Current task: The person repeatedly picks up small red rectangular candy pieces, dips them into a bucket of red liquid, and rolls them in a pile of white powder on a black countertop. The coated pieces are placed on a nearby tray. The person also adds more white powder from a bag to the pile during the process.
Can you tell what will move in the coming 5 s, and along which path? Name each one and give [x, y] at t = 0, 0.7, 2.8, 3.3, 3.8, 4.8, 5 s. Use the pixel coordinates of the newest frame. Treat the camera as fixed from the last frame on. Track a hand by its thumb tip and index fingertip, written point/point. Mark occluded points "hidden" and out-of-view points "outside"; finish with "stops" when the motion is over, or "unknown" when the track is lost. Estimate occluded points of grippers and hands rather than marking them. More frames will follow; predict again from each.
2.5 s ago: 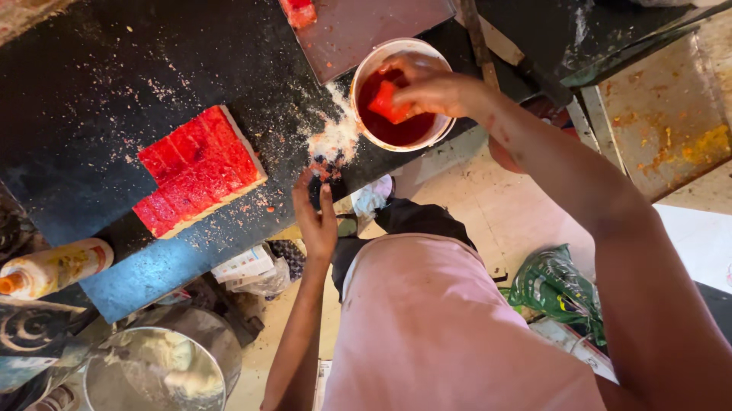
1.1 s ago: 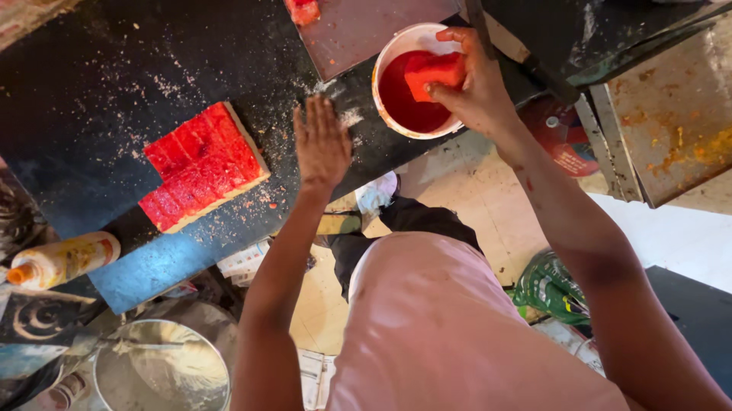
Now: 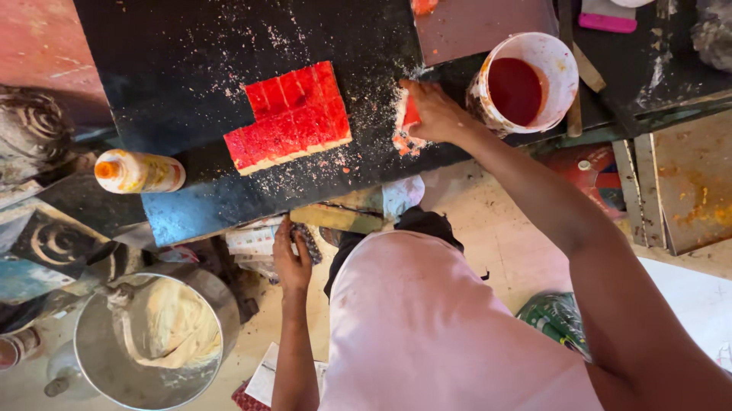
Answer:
red rectangular cake piece: [409, 113] [414, 121] hidden hidden hidden outside outside
left hand: [297, 232]/[285, 216] [320, 212]/[305, 189] [405, 160]/[395, 133] [405, 161]/[394, 134] [404, 161]/[392, 133] [388, 165]/[381, 137] [336, 186]/[314, 162]
right hand: [411, 130]/[404, 79] [417, 122]/[422, 81] unknown

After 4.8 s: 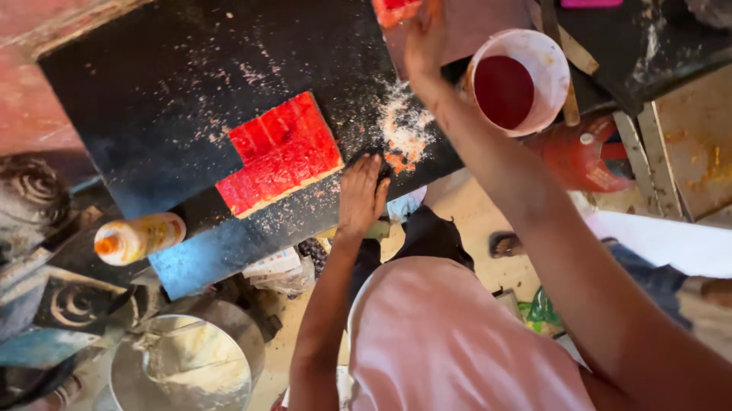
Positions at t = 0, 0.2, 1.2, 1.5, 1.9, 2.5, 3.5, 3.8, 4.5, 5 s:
red rectangular cake piece: [244, 142] [244, 142] [241, 130] [244, 115] [529, 87] [503, 102] [509, 98] [526, 88] [410, 133] [393, 142]
left hand: [385, 181]/[375, 155] [337, 210]/[313, 191] [217, 356]/[186, 364] [257, 293]/[224, 287] [353, 226]/[338, 202] [413, 200]/[401, 172] [428, 169]/[383, 155] [435, 125]/[393, 99] [376, 193]/[353, 161] [295, 284]/[259, 276]
right hand: [413, 15]/outside [294, 107]/[290, 87] [255, 157]/[212, 107] [244, 132]/[236, 60] [513, 105]/[538, 46] [501, 106]/[498, 74] [508, 108]/[508, 75] [519, 100]/[530, 56] [419, 143]/[410, 109] [400, 155]/[375, 124]

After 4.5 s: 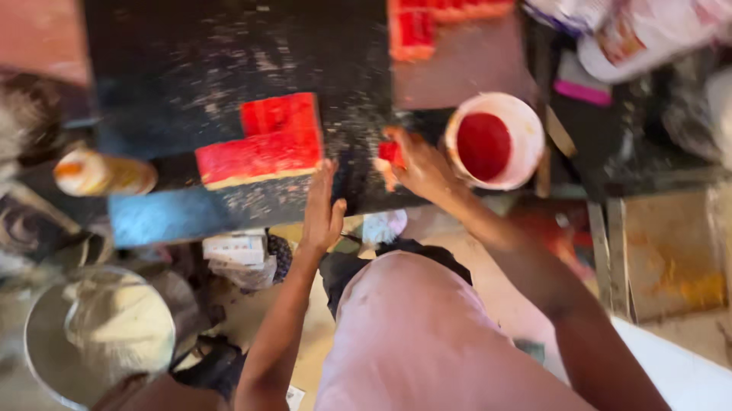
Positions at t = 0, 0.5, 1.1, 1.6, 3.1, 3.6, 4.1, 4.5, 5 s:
red rectangular cake piece: [391, 154] [377, 162] [381, 169] [384, 168] [437, 47] [441, 52] [442, 56] [441, 49] [434, 36]
left hand: [344, 200]/[330, 166] [251, 268]/[218, 251] [224, 250]/[192, 230] [227, 238]/[195, 217] [371, 205]/[365, 173] [371, 205]/[364, 174] [374, 204]/[367, 173] [373, 204]/[366, 172] [370, 202]/[362, 169]
right hand: [397, 164]/[393, 131] [381, 173]/[365, 139] [387, 161]/[388, 139] [387, 168]/[387, 137] [432, 59]/[431, 43] [447, 59]/[455, 42] [457, 66]/[465, 45] [440, 57]/[441, 47] [437, 71]/[434, 26]

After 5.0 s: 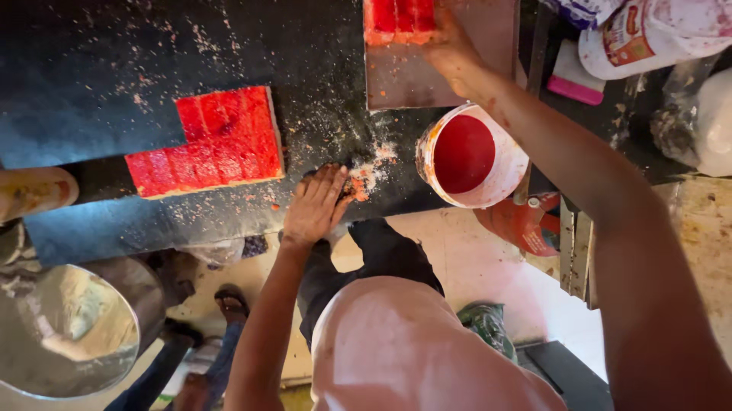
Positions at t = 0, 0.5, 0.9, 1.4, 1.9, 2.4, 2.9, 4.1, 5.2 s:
small white bucket of red syrup: [472, 156] [472, 156] [478, 152] [466, 151] [407, 91] outside outside stops
left hand: [350, 203]/[341, 168] [325, 214]/[316, 185] [263, 236]/[247, 208] [223, 232]/[173, 223] [212, 256]/[165, 253] [214, 337]/[172, 347] [164, 327]/[126, 326] [108, 328]/[76, 277] [254, 246]/[224, 217]
right hand: [424, 56]/[423, 3] [418, 71]/[433, 42] [464, 181]/[490, 177] [490, 185]/[511, 152] [452, 111]/[444, 91] [302, 8]/outside [330, 86]/[342, 59] [313, 200]/[257, 187] outside

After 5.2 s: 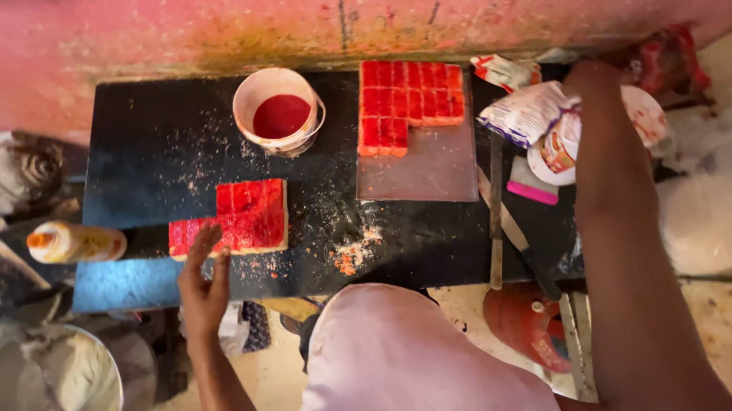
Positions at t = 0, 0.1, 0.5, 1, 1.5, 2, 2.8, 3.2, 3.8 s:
white and purple coconut powder bag: [526, 113] [531, 111] [522, 109] [535, 77] [344, 180] [281, 220] [290, 234] [280, 242] [273, 257]
left hand: [225, 250]/[208, 226] [205, 260]/[188, 240] [199, 257]/[189, 240] [280, 219]/[278, 196] [307, 217]/[333, 201] [248, 244]/[224, 229] [274, 266]/[233, 259] [262, 279]/[225, 279] [256, 287]/[221, 289]
right hand: [560, 74]/[575, 71] [569, 77]/[582, 77] [568, 65]/[577, 69] [543, 52]/[548, 56] unknown

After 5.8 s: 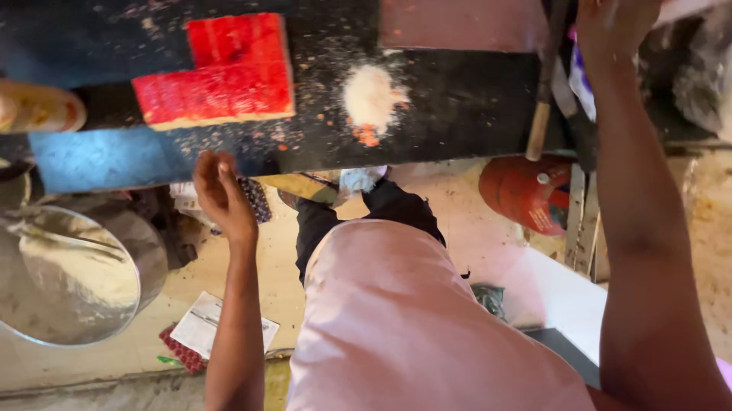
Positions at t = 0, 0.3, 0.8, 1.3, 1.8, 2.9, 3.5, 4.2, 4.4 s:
red rectangular cake piece: [200, 43] [200, 43] [201, 41] [183, 13] outside outside outside [364, 87] [367, 74]
left hand: [224, 165]/[211, 153] [147, 129]/[100, 124] [145, 124]/[105, 117] [148, 121]/[104, 112] [145, 119]/[104, 111] [146, 118]/[109, 111] [146, 112]/[107, 105] [143, 117]/[102, 107] [147, 139]/[106, 129]

